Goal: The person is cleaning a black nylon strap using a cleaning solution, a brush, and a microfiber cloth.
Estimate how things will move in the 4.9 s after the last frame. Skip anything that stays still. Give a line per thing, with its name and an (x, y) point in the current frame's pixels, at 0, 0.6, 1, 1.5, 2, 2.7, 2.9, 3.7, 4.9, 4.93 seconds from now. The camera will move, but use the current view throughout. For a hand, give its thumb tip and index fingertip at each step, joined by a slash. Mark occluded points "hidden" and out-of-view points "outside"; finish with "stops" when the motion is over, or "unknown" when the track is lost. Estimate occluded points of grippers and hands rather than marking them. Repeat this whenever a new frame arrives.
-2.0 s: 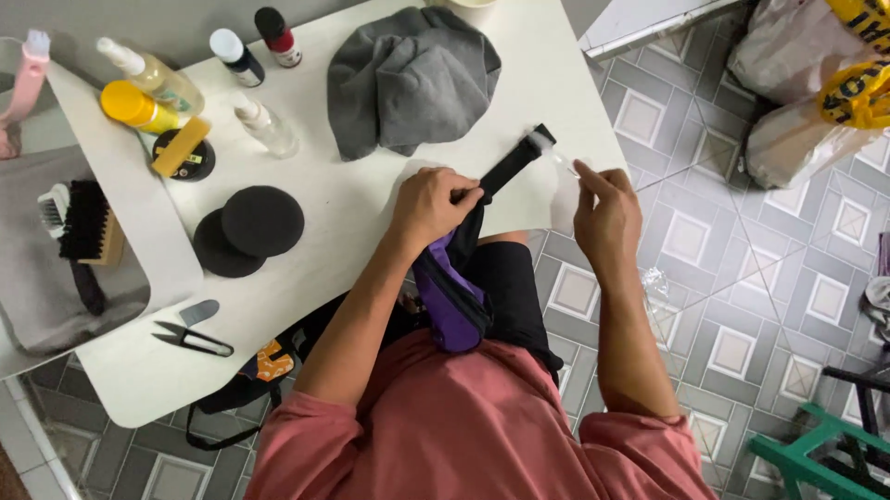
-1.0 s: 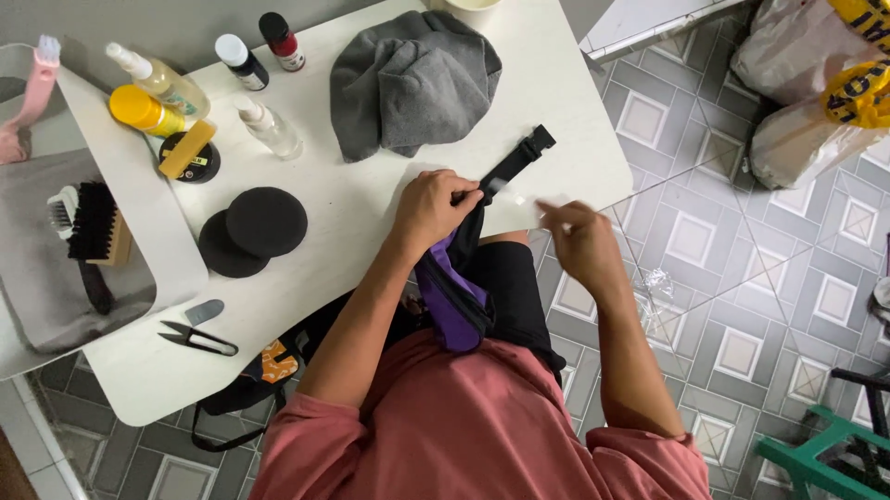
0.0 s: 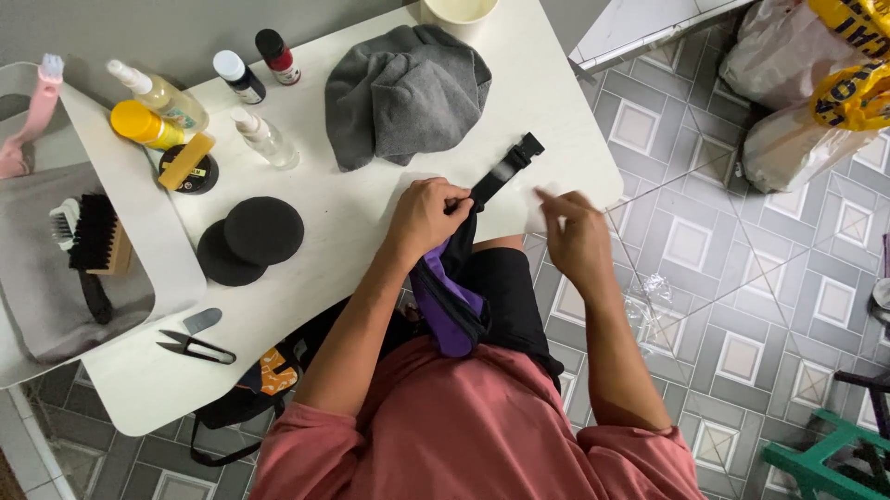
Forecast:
clear toothbrush: (537, 196) (520, 204) (537, 195) (522, 201) (531, 193) (534, 198) (521, 208) (535, 188) (525, 199) (516, 209)

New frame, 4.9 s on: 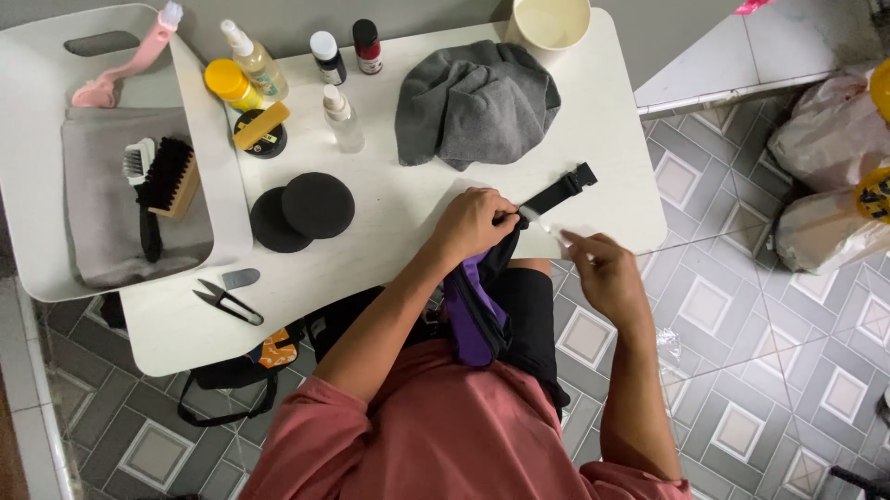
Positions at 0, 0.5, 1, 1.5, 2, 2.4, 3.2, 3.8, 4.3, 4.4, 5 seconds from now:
clear toothbrush: (559, 235) (588, 218) (588, 221) (564, 231) (568, 226) (579, 221) (567, 228) (600, 214) (611, 206) (604, 208) (591, 214)
right hand: (569, 251)/(560, 237) (594, 242)/(585, 222) (594, 241)/(585, 223) (579, 243)/(568, 228) (579, 244)/(567, 229) (591, 239)/(581, 220) (579, 243)/(568, 232) (614, 230)/(609, 211) (617, 225)/(613, 205) (618, 226)/(613, 206) (602, 234)/(591, 220)

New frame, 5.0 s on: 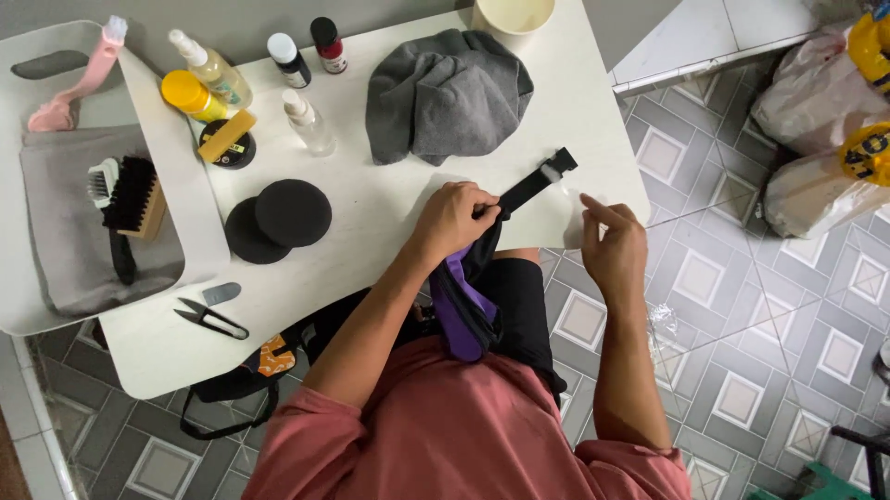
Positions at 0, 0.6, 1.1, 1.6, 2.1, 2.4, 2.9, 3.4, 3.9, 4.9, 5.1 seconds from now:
purple and black bag with black nylon strap: (466, 283) (463, 284) (461, 286) (460, 289) (460, 290) (461, 289) (461, 290) (459, 289) (395, 329) (336, 388) (352, 374)
clear toothbrush: (576, 200) (565, 205) (562, 206) (541, 219) (530, 229) (523, 235) (544, 219) (575, 207) (465, 221) (387, 263) (387, 263)
gray microfiber cloth: (448, 96) (448, 96) (448, 96) (448, 96) (448, 96) (448, 96) (448, 96) (448, 96) (448, 96) (533, 85) (514, 203)
left hand: (497, 206)/(499, 201) (495, 206)/(499, 202) (496, 207)/(497, 205) (493, 205)/(495, 205) (497, 208)/(497, 204) (492, 207)/(495, 204) (491, 207)/(495, 206) (491, 207)/(496, 200) (406, 266)/(430, 253) (331, 332)/(356, 270) (347, 319)/(363, 258)
right hand: (587, 219)/(575, 206) (580, 224)/(569, 206) (582, 223)/(572, 209) (568, 226)/(563, 211) (564, 226)/(552, 210) (560, 226)/(550, 215) (566, 225)/(558, 210) (594, 212)/(590, 193) (511, 208)/(498, 195) (584, 111)/(598, 77) (561, 235)/(552, 156)

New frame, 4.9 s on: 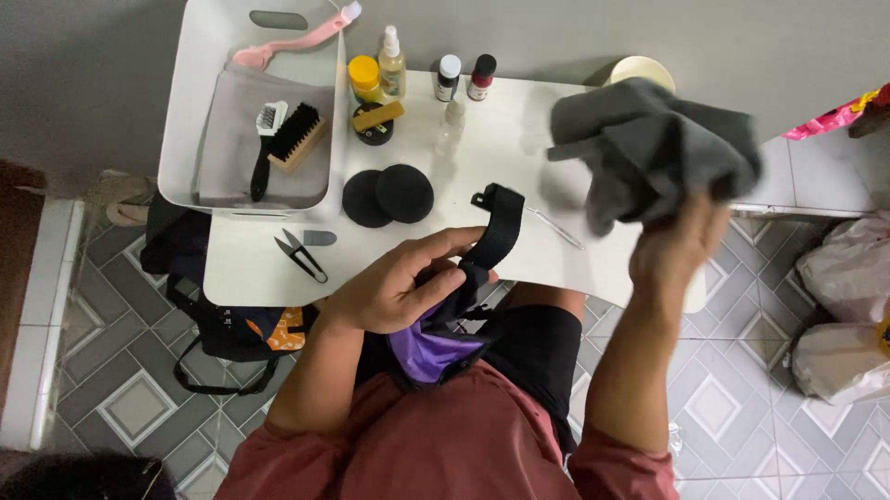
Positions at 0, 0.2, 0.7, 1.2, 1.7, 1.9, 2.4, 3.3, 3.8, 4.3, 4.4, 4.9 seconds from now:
purple and black bag with black nylon strap: (445, 322) (465, 313) (477, 347) (531, 323) (530, 319) (547, 301) (547, 279) (549, 288) (538, 261) (546, 262) (542, 257) (550, 255)
clear toothbrush: (551, 225) (551, 225) (551, 225) (551, 225) (551, 225) (551, 225) (543, 213) (656, 197) (711, 234) (670, 238) (693, 219) (668, 224)
gray microfiber cloth: (656, 150) (646, 216) (499, 208) (693, 217) (723, 271) (710, 232) (634, 222) stops
left hand: (461, 273)/(494, 232) (479, 265)/(509, 222) (542, 275)/(581, 200) (564, 292)/(590, 248) (553, 291)/(589, 240) (562, 328)/(591, 241) (565, 300)/(596, 210) (557, 310)/(598, 240) (539, 272)/(578, 208) (544, 269)/(592, 207) (541, 267)/(587, 206) (543, 261)/(588, 211)
right hand: (695, 180)/(713, 159) (677, 253)/(680, 194) (574, 225)/(604, 204) (786, 231)/(733, 179) (829, 264)/(816, 251) (784, 228)/(803, 226) (585, 218)/(593, 224) (653, 224)/(634, 224) (687, 281)/(686, 270) (643, 262)/(642, 272) (652, 254)/(648, 263) (643, 257)/(637, 262)

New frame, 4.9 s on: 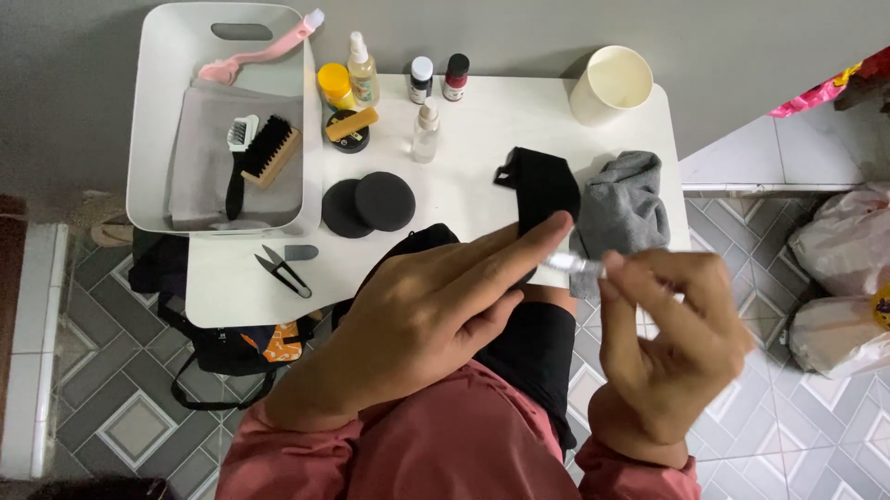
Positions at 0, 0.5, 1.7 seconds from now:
purple and black bag with black nylon strap: (519, 272) (511, 282) (364, 341)
clear toothbrush: (606, 269) (588, 190) (450, 202)
left hand: (515, 276)/(551, 228) (518, 298)/(525, 234) (400, 347)/(384, 297)
right hand: (619, 262)/(612, 269) (597, 201)/(587, 192) (316, 272)/(286, 267)

